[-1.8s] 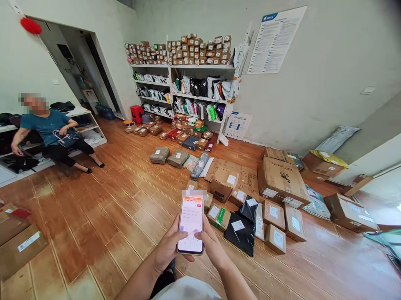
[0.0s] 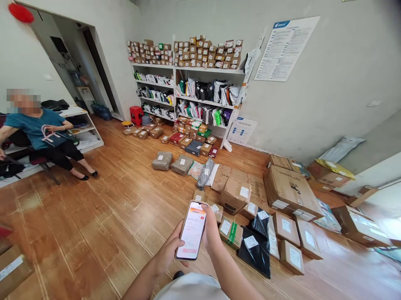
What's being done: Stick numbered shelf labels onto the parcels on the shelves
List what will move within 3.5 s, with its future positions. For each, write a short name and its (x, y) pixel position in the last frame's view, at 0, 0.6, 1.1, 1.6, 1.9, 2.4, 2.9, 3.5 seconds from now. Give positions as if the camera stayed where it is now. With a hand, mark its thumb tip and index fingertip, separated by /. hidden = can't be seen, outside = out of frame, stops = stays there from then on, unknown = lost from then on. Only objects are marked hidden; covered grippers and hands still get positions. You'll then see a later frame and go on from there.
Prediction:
smartphone with lit screen: (192, 231) (188, 223) (186, 218) (187, 220) (187, 221) (190, 225) (185, 218) (183, 217)
left hand: (183, 243)/(189, 217) (180, 239)/(182, 211) (179, 237)/(181, 208) (184, 227)/(178, 207) (184, 227)/(179, 209) (181, 243)/(187, 214) (177, 231)/(176, 206) (175, 229)/(175, 206)
right hand: (200, 203)/(197, 206) (193, 209)/(191, 205) (189, 235)/(186, 211) (191, 234)/(187, 211) (191, 235)/(188, 212) (198, 207)/(192, 215) (193, 221)/(195, 202) (186, 208)/(184, 207)

